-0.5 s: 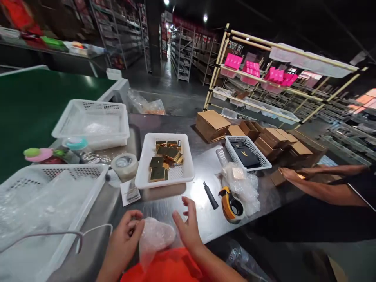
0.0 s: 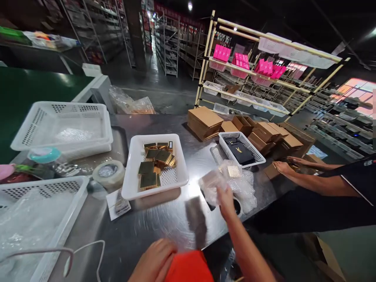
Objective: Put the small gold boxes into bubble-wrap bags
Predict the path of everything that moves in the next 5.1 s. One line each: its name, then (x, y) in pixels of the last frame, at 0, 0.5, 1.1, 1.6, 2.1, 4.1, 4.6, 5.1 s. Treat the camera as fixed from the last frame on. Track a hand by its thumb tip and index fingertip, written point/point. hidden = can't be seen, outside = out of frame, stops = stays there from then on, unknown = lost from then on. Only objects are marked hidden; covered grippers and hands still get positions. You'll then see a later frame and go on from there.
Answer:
small gold box in bubble wrap: (211, 185) (231, 173) (230, 169) stops
clear bubble-wrap bag: (211, 187) (231, 175) (232, 169) stops
small gold box: hidden hidden hidden (164, 162) hidden (154, 241) (170, 234) (158, 229)
clear bubble-wrap bag: hidden hidden hidden outside (72, 207) (123, 258) (140, 231) (135, 233)
left hand: (171, 255)/(177, 259) (159, 245)/(163, 248) (18, 237)/outside outside outside/(26, 236) (112, 270)/(118, 255) (114, 238)/(113, 237) (119, 236)/(120, 243)
right hand: (216, 184)/(218, 183) (239, 171)/(241, 166) (153, 174)/(153, 167) (159, 169)/(166, 160) unknown

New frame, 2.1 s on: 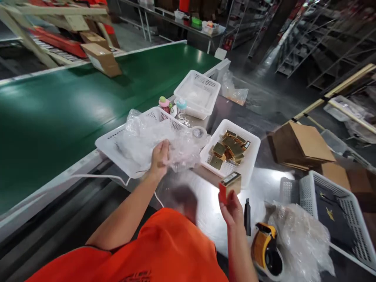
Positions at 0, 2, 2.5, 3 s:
small gold box: hidden (211, 219) (220, 226) (216, 213)
clear bubble-wrap bag: (185, 149) (187, 204) (197, 195) (196, 194)
left hand: (169, 138)/(169, 149) (185, 207)/(188, 200) (189, 186)/(186, 184) (192, 188)/(190, 193)

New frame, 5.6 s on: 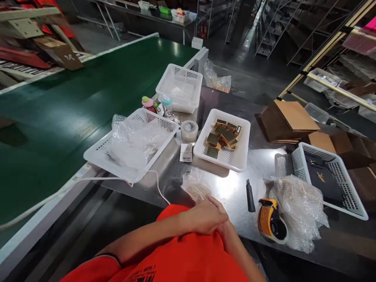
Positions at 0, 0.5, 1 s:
small gold box: (199, 193) (204, 194) (208, 195)
clear bubble-wrap bag: (197, 188) (203, 192) (208, 197)
clear bubble-wrap bag: (191, 180) (191, 180) (204, 206)
left hand: (215, 226)/(221, 223) (195, 175)/(193, 175) (200, 189)/(203, 189)

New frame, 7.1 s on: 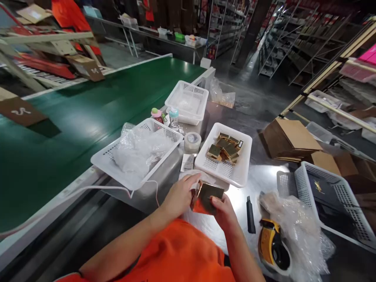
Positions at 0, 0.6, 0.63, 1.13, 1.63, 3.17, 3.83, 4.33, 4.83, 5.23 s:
small gold box: (209, 199) (223, 194) (221, 197) (222, 203) (218, 199) (196, 204) (199, 198) (211, 207) (212, 208) (213, 210)
clear bubble-wrap bag: (193, 186) (194, 197) (196, 183) (196, 192) (203, 192) (193, 213) (200, 204) (210, 208) (212, 206) (212, 210)
clear bubble-wrap bag: hidden hidden hidden hidden hidden hidden hidden hidden (188, 172) (190, 199)
right hand: (213, 198)/(207, 190) (222, 197)/(225, 190) (220, 201)/(223, 192) (220, 206)/(223, 199) (213, 206)/(218, 198) (203, 213)/(198, 202) (200, 202)/(201, 201) (214, 207)/(213, 206) (212, 199)/(210, 195) (213, 199)/(211, 199)

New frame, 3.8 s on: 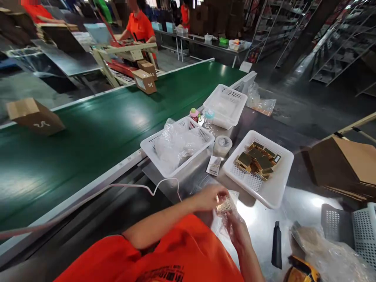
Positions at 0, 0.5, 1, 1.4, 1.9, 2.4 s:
small gold box: (224, 207) (234, 221) (239, 224) (240, 227) (229, 226) (246, 208)
clear bubble-wrap bag: (225, 215) (234, 222) (241, 222) (240, 227) (228, 228) (247, 208)
clear bubble-wrap bag: hidden hidden (220, 178) (220, 206) (232, 206) (217, 188)
right hand: (225, 212)/(226, 211) (239, 223)/(237, 221) (242, 214)/(238, 208) (242, 214)/(239, 214) (234, 219)/(232, 213) (256, 225)/(257, 218)

